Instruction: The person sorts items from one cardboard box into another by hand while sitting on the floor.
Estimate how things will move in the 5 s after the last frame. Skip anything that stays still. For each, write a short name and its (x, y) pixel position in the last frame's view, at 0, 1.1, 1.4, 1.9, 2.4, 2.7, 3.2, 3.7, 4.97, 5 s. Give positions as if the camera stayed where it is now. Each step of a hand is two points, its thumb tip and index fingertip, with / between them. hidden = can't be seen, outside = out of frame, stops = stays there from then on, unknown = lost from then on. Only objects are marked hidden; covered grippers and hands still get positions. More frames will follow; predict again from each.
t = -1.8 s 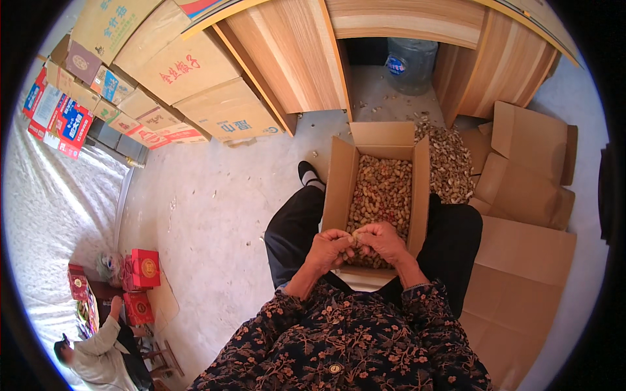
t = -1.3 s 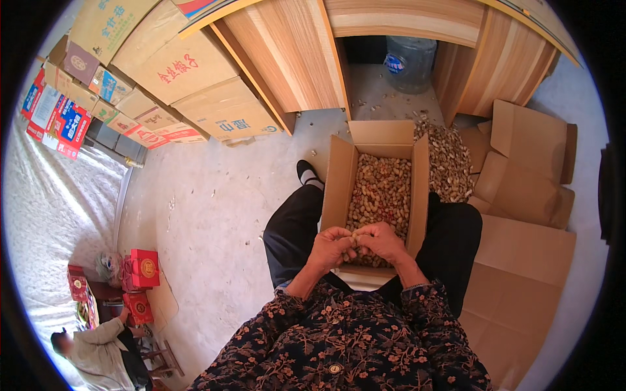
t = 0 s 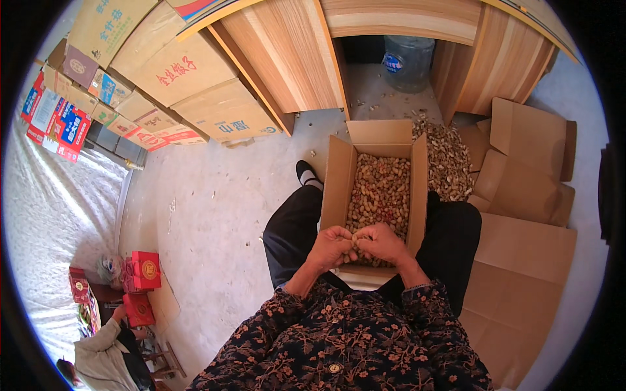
handful of peanuts: (345, 257) hidden hidden (345, 248) (346, 250) (348, 250) (339, 245) (341, 251) (347, 255) (347, 255)
peanut in shell: (353, 239) (355, 231) (356, 229) (356, 230) (357, 229) (368, 224) hidden hidden hidden hidden
peanut in shell: hidden hidden hidden hidden hidden hidden (342, 237) (351, 236) stops
left hand: (354, 242)/(353, 239) (354, 235)/(354, 234) (355, 227)/(355, 229) (348, 223)/(347, 227) (351, 229)/(351, 232) (353, 232)/(354, 236) (337, 222)/(342, 227) (340, 227)/(342, 233) (354, 242)/(352, 241) (354, 241)/(351, 240)
right hand: (360, 243)/(357, 247) (359, 236)/(357, 234) (360, 231)/(357, 231) (367, 224)/(362, 227) (361, 227)/(360, 230) (383, 208)/(378, 211) (349, 236)/(350, 236) (356, 237)/(355, 229) (357, 236)/(355, 237) (358, 236)/(355, 237)

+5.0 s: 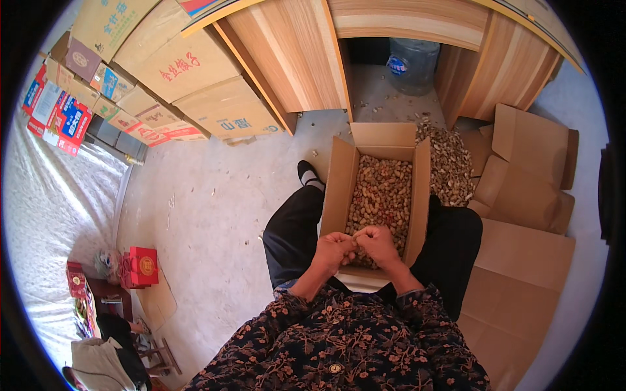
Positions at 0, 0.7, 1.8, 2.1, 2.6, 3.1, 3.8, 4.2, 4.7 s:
left hand: (354, 243)/(352, 242) (350, 236)/(353, 241) (348, 234)/(349, 236) (347, 233)/(347, 235) (349, 234)/(348, 236) (347, 235)/(346, 237) (341, 224)/(353, 239) (339, 223)/(354, 238) (349, 244)/(348, 239)
right hand: (359, 238)/(356, 239) (361, 233)/(356, 233) (361, 236)/(355, 225) (361, 236)/(355, 224) (360, 237)/(353, 226) (357, 239)/(352, 230) (403, 205)/(396, 198) (352, 249)/(350, 242) (358, 246)/(353, 242)

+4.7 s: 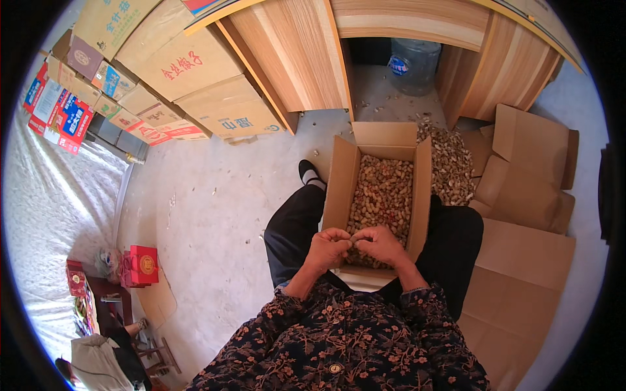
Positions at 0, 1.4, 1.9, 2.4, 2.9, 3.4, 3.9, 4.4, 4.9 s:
peanut in shell: (351, 240) (351, 242) (352, 240) (353, 238) (364, 234) (366, 231) (365, 231) (354, 237) (355, 234)
left hand: (351, 243)/(350, 237) (351, 245)/(352, 245) (347, 239)/(347, 241) (348, 236)/(348, 237) (342, 230)/(344, 236) (346, 230)/(349, 238) (347, 232)/(350, 240) stops
right hand: (359, 244)/(354, 241) (356, 246)/(358, 244) (358, 241)/(354, 244) (358, 240)/(356, 239) (366, 239)/(371, 236) (369, 234)/(370, 230) (367, 233)/(369, 232) (362, 237)/(360, 235) (362, 237)/(358, 234)

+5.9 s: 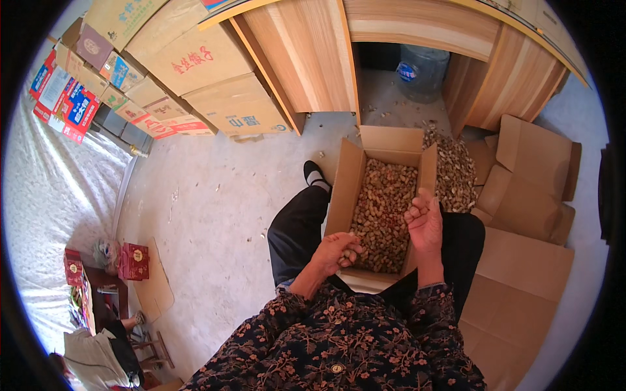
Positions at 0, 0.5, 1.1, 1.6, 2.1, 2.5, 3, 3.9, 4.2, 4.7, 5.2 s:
peanut in shell: hidden (348, 245) (357, 231) (354, 237) (357, 241) (355, 244) (355, 243) (359, 242) (362, 239) (354, 239) (356, 242)
left hand: (353, 235)/(357, 241) (343, 223)/(356, 240) (343, 226)/(355, 235) (352, 238)/(354, 239) (356, 244)/(356, 243) (355, 247)/(354, 248) (353, 243)/(353, 248) (354, 241)/(358, 242) (356, 242)/(359, 243) (354, 245)/(353, 241) (355, 251)/(353, 246)
right hand: (418, 205)/(413, 201) (352, 257)/(351, 246) (363, 236)/(361, 237) (360, 241)/(360, 241) (362, 241)/(360, 243) (361, 246)/(357, 249) (362, 242)/(361, 243) (366, 236)/(366, 241) (368, 235)/(369, 241) (361, 248)/(360, 247) (362, 252)/(367, 253)

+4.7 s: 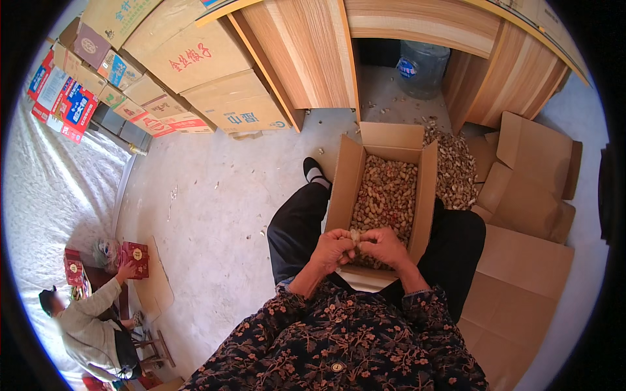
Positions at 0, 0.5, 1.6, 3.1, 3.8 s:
peanut in shell: (355, 237) (356, 239) (367, 227) hidden hidden
left hand: (354, 243)/(354, 239) (356, 248)/(354, 244) (352, 233)/(350, 231) (372, 241)/(378, 256) (377, 250)/(376, 249)
right hand: (362, 245)/(361, 245) (363, 249)/(368, 250) (368, 229)/(364, 231) (375, 258)/(375, 253) (385, 248)/(381, 250)

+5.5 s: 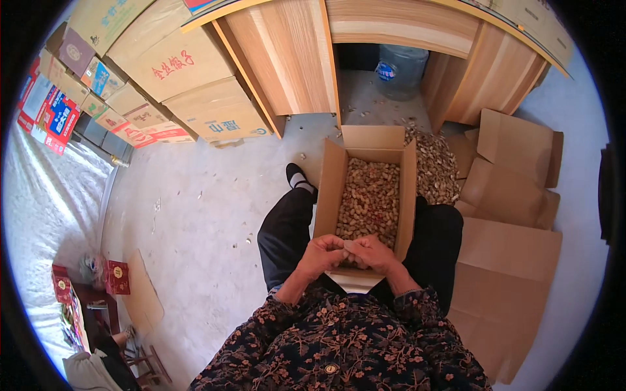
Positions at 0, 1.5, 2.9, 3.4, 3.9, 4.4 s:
handful of peanuts: hidden (339, 259) hidden (340, 251) (347, 225) (359, 192)
peanut in shell: (346, 245) (344, 243) (349, 243) (348, 241) (357, 204) hidden
left hand: (347, 252)/(346, 249) (341, 243)/(340, 241) (348, 237)/(346, 241) (343, 236)/(342, 235) (356, 203)/(359, 212) (353, 162)/(366, 177)
right hand: (348, 243)/(348, 257) (349, 246)/(346, 241) (355, 240)/(354, 246) (370, 227)/(368, 228) (381, 208)/(377, 212) (375, 189)/(377, 173)

